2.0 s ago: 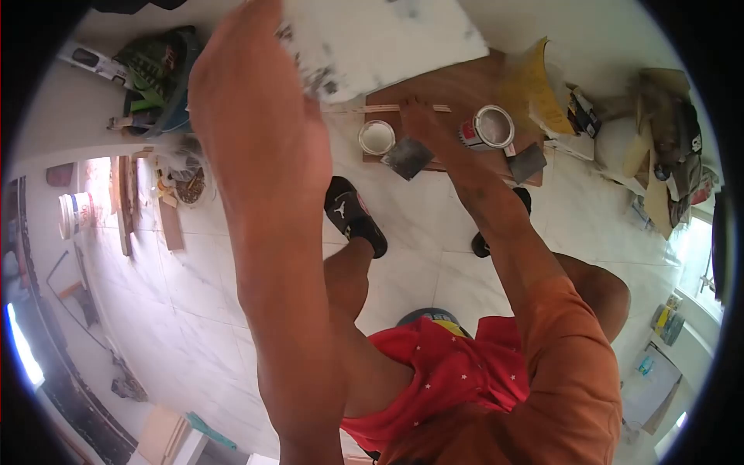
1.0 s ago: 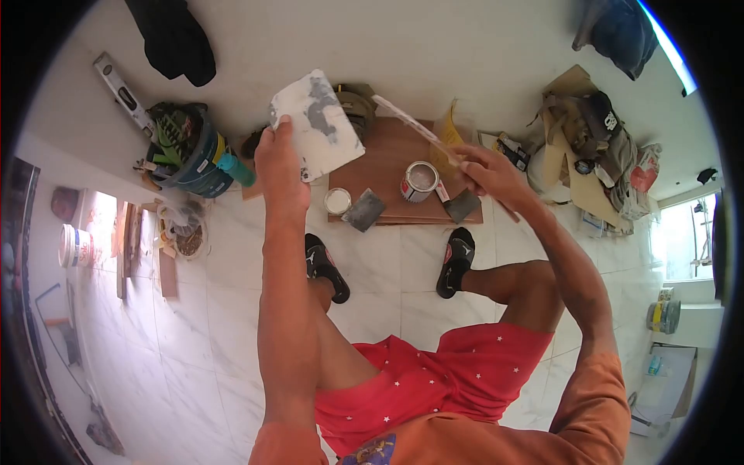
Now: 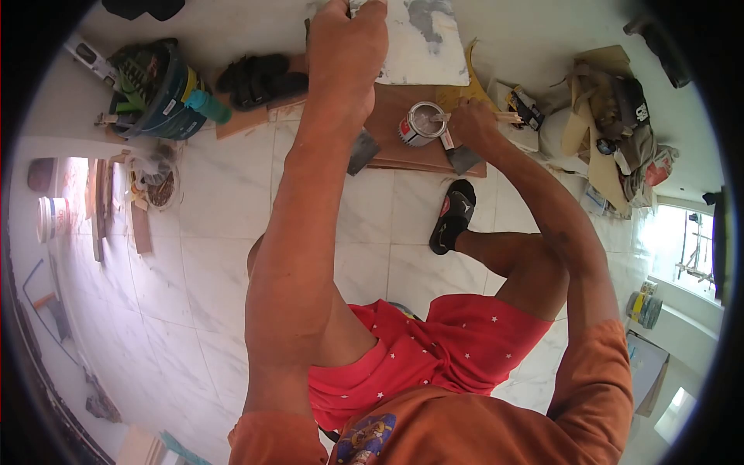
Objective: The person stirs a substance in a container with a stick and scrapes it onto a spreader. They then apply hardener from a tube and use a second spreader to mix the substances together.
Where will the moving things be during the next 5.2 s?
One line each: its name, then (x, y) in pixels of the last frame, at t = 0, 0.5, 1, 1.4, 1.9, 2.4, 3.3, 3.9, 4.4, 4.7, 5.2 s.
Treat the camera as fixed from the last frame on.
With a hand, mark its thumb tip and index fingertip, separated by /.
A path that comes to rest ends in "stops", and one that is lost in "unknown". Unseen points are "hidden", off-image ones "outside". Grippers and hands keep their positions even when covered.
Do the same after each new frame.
white-coated metal spreader: (415, 35) (400, 40) (398, 42) (401, 44) (400, 45) (397, 52) (431, 99) (464, 122) (468, 172) (477, 175) (490, 179)
wooden stirring stick: (471, 117) (458, 132) (457, 143) (457, 147) (465, 145) (481, 143) (534, 127) (599, 184) (629, 236) (651, 262) (657, 272)
left hand: outside (367, 3)/(363, 13) (368, 7)/(369, 14) (373, 12)/(374, 20) (380, 21)/(371, 23) (381, 28)/(368, 30) (417, 78)/(414, 78) (445, 92)/(450, 94) (443, 138)/(452, 139) (447, 134)/(457, 139) (460, 134)/(475, 133)
right hand: (462, 121)/(464, 120) (459, 137)/(459, 133) (461, 149)/(462, 141) (464, 159)/(462, 152) (475, 159)/(474, 152) (491, 159)/(490, 149) (555, 161)/(551, 143) (623, 222)/(618, 195) (650, 275)/(654, 249) (660, 292)/(671, 272) (669, 307)/(680, 286)

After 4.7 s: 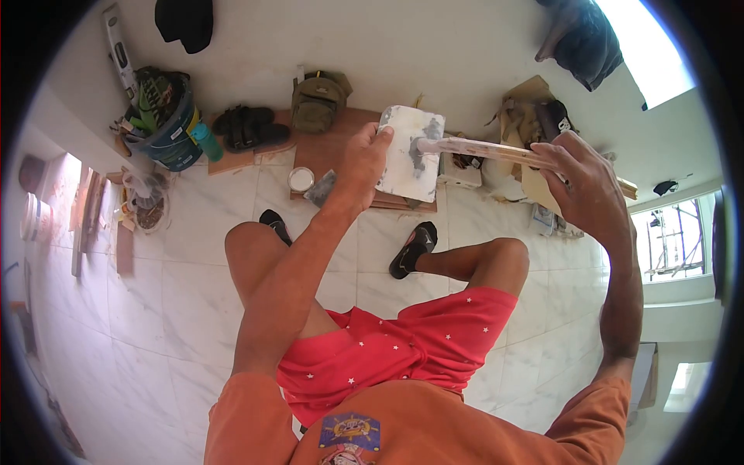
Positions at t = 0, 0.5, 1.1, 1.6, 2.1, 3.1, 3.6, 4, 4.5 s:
left hand: (390, 128)/(397, 134) (395, 123)/(405, 126) (398, 117)/(409, 120) (395, 115)/(407, 117) (394, 114)/(406, 117) (389, 112)/(401, 114) stops
right hand: (548, 171)/(541, 150) (559, 174)/(554, 155) (561, 178)/(551, 153) (559, 177)/(550, 155) (555, 171)/(546, 153) (547, 165)/(544, 148) (543, 161)/(542, 148) (544, 168)/(545, 158) (543, 167)/(546, 155)

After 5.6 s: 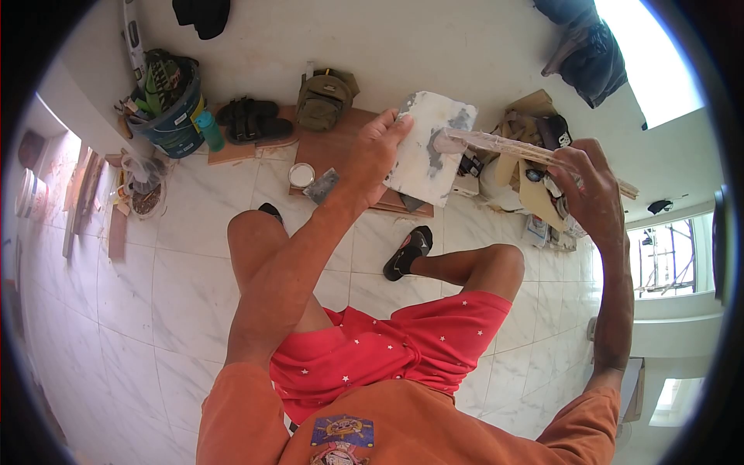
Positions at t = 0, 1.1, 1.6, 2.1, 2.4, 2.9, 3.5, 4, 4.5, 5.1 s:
white-coated metal spreader: (431, 146) (429, 147) (424, 144) (421, 139) (420, 139) (414, 144) (418, 142) stops
wooden stirring stick: (543, 155) (564, 144) (574, 136) (564, 146) (554, 143) (553, 140) (546, 148) (535, 157) (516, 162) (484, 148)
left hand: (410, 116)/(420, 120) (408, 117)/(419, 120) (405, 114)/(414, 117) (402, 113)/(407, 117) (404, 113)/(404, 119) (397, 118)/(403, 122) (399, 115)/(409, 117) (404, 116)/(413, 114) (401, 112)/(413, 113) (405, 116)/(418, 118)
right hand: (556, 169)/(560, 155) (583, 164)/(579, 142) (586, 151)/(595, 136) (570, 158)/(573, 142) (562, 159)/(556, 137) (540, 152)/(537, 137) (559, 160)/(563, 146) (554, 170)/(553, 164) (528, 184)/(522, 174) (490, 172)/(491, 160)

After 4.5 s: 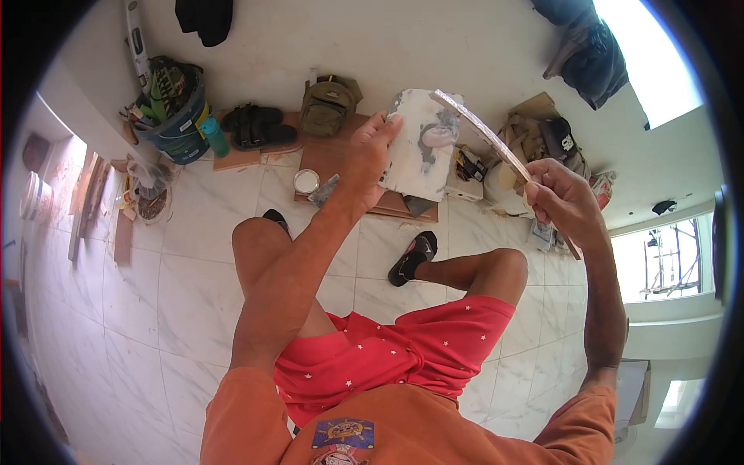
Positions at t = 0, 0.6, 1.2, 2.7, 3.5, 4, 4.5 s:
wooden stirring stick: (515, 163) (484, 151) (480, 145) (512, 164) (491, 155) (487, 155) (503, 149)
right hand: (528, 184)/(522, 175) (490, 174)/(491, 162) (486, 167)/(495, 156) (530, 188)/(538, 175) (502, 176)/(499, 166) (500, 178)/(499, 167) (514, 176)/(516, 163)

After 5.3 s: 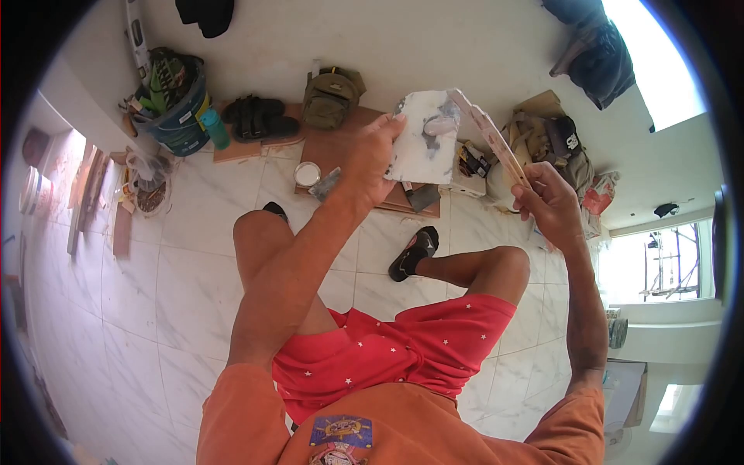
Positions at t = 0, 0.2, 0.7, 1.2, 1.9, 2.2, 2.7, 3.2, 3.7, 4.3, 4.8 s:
wooden stirring stick: (511, 165) (502, 163) (496, 154) (495, 158) (510, 170) (501, 165) (491, 155) (507, 171) (529, 181) (521, 188) (517, 190)
right hand: (515, 188)/(518, 181) (508, 184)/(507, 176) (502, 175)/(499, 169) (501, 183)/(508, 172) (516, 188)/(507, 182) (509, 182)/(499, 178) (501, 179)/(505, 168) (518, 195)/(522, 184) (534, 200)/(536, 192) (530, 207)/(516, 198) (533, 205)/(509, 200)

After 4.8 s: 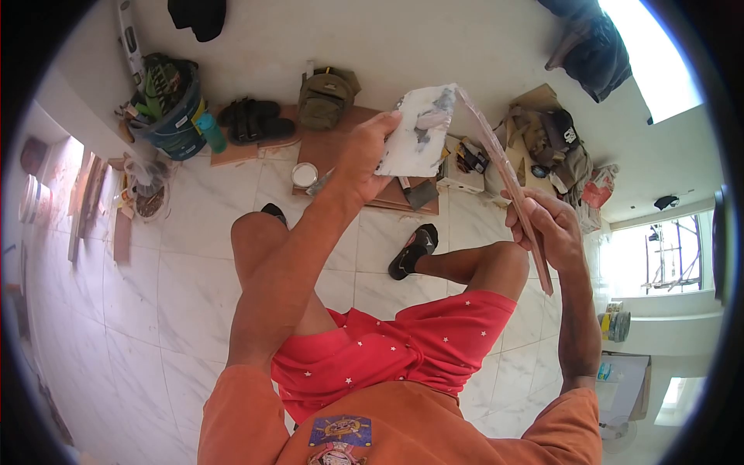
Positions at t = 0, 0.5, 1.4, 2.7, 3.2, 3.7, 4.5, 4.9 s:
white-coated metal spreader: (416, 131) (422, 138) (423, 138) (423, 141) (428, 143) (416, 137) (420, 139) (426, 146)
wooden stirring stick: (513, 185) (496, 150) (484, 146) (512, 160) (475, 144) (500, 166) (505, 177) (498, 166)
left hand: (397, 112)/(414, 115) (402, 119)/(419, 123) (403, 117)/(420, 122) (401, 125)/(415, 127) (404, 128)/(419, 129) (393, 122)/(406, 121) (398, 124)/(411, 125) (403, 128)/(418, 131)
right hand: (529, 200)/(506, 196) (513, 172)/(496, 157) (494, 171)/(491, 150) (522, 182)/(514, 167) (486, 168)/(484, 149) (510, 189)/(510, 172) (520, 188)/(502, 189) (513, 181)/(499, 173)

